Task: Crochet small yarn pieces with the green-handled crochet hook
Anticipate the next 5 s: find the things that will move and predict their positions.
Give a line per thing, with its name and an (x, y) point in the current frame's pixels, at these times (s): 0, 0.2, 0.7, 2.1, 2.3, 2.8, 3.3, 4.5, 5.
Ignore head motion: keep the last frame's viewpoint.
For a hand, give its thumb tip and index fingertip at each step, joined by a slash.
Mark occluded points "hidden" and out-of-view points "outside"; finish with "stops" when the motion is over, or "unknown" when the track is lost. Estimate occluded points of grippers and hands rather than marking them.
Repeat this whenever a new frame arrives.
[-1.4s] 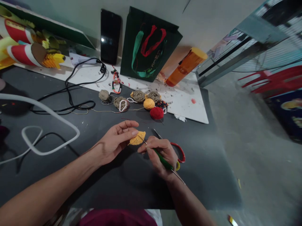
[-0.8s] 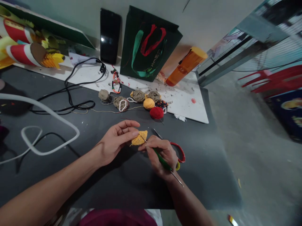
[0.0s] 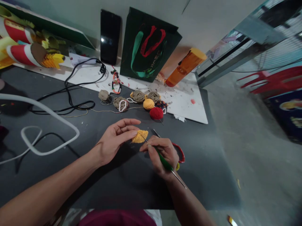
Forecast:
small yellow crocheted piece: (140, 136) (140, 137) (139, 139) (134, 138) (134, 138) (136, 140) (135, 138) (138, 142) (137, 142)
green-handled crochet hook: (163, 161) (163, 161) (164, 161) (163, 163) (165, 162) (169, 155) (171, 155) (155, 156) (157, 157)
left hand: (141, 131)/(139, 123) (142, 132)/(139, 124) (141, 133)/(140, 126) (138, 138)/(142, 126) (137, 138)/(142, 126) (139, 141)/(143, 129) (139, 138)/(142, 126) (143, 145)/(145, 131) (143, 145)/(145, 131)
right hand: (148, 146)/(144, 148) (146, 146)/(143, 148) (146, 147)/(144, 149) (147, 150)/(144, 153) (147, 150)/(146, 153) (152, 145)/(153, 145) (153, 142)/(154, 143) (143, 143)/(140, 140) (143, 142)/(142, 142)

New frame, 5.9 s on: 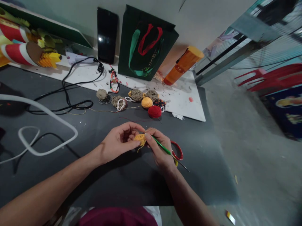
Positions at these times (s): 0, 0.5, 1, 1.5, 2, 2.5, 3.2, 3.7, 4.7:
small yellow crocheted piece: (140, 139) (141, 140) (140, 136) (138, 133) (137, 134) (138, 135) stops
green-handled crochet hook: (162, 146) (162, 145) (171, 154) (161, 159) (159, 159) (160, 160) (160, 159) (161, 159) (162, 158)
left hand: (145, 143)/(143, 133) (142, 137)/(143, 138) (142, 133)/(137, 131) (140, 130)/(136, 128) (141, 131)/(135, 129) (139, 130)/(135, 130) (141, 131)/(136, 131) (142, 130)/(137, 130) (141, 135)/(135, 134)
right hand: (145, 133)/(144, 142) (144, 133)/(143, 140) (157, 138)/(151, 135) (146, 146)/(142, 148) (145, 146)/(140, 147) (145, 147)/(141, 149) (143, 146)/(140, 149) (145, 146)/(142, 147) (146, 145)/(144, 148)

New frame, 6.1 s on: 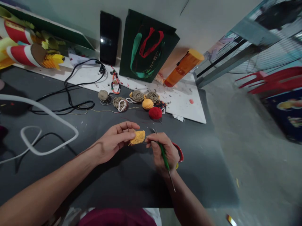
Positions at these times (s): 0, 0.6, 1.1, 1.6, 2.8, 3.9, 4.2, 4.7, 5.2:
green-handled crochet hook: (164, 156) (157, 158) (162, 155) (168, 155) (161, 147) (161, 146) (160, 145) (161, 146) (163, 157)
left hand: (140, 134)/(138, 129) (141, 137)/(140, 132) (141, 136)/(139, 131) (141, 134)/(138, 130) (144, 138)/(138, 139) (145, 142)/(139, 144) (145, 141)/(138, 143) (145, 141)/(140, 144) (141, 134)/(137, 141)
right hand: (150, 141)/(146, 139) (144, 141)/(140, 140) (148, 139)/(147, 141) (152, 141)/(150, 142) (144, 136)/(144, 139) (143, 135)/(144, 139) (143, 136)/(144, 139) (144, 135)/(145, 140) (149, 144)/(149, 144)

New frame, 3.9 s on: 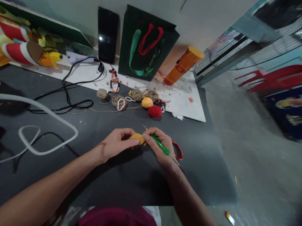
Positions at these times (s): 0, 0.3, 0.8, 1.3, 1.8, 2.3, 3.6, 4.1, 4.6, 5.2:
small yellow crocheted piece: (138, 139) (139, 136) (139, 137) (138, 133) (137, 131) stops
green-handled crochet hook: (160, 145) (160, 144) (160, 144) (163, 156) (162, 156) (160, 155) (161, 155) (163, 151) (162, 153) (163, 155)
left hand: (144, 141)/(139, 143) (144, 140)/(137, 142) (144, 140)/(139, 143) (141, 133)/(136, 140) (140, 131)/(137, 137) (141, 132)/(136, 138) (141, 131)/(135, 137) (141, 131)/(136, 138) (142, 131)/(138, 139) (140, 130)/(137, 134)
right hand: (142, 134)/(144, 138) (143, 135)/(144, 138) (143, 134)/(145, 139) (149, 143)/(148, 143) (145, 145)/(144, 146) (145, 144)/(144, 146) (144, 143)/(144, 146) (146, 141)/(150, 143) stops

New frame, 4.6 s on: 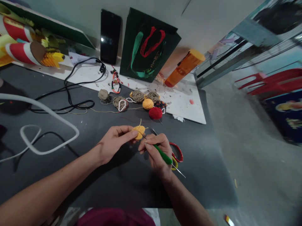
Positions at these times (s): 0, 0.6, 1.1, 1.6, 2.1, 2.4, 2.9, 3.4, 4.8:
small yellow crocheted piece: (139, 132) (139, 130) (139, 132) (143, 142) (143, 140) (139, 139) (138, 134) (140, 136) (140, 145)
green-handled crochet hook: (163, 154) (164, 157) (165, 156) (165, 147) (167, 148) (166, 151) (159, 141) (139, 145) (142, 149)
left hand: (143, 133)/(138, 140) (142, 131)/(138, 136) (143, 132)/(138, 137) (145, 142)/(142, 147) (145, 140)/(142, 138) (146, 144)/(143, 140) (143, 133)/(137, 133) (143, 133)/(137, 133) (146, 142)/(138, 140)
right hand: (146, 144)/(149, 145) (148, 145)/(151, 146) (152, 143)/(153, 143) (146, 135)/(147, 139) (148, 135)/(148, 139) (146, 138)/(147, 142) (150, 131)/(147, 130) (144, 137)/(139, 135) (143, 138)/(143, 140)

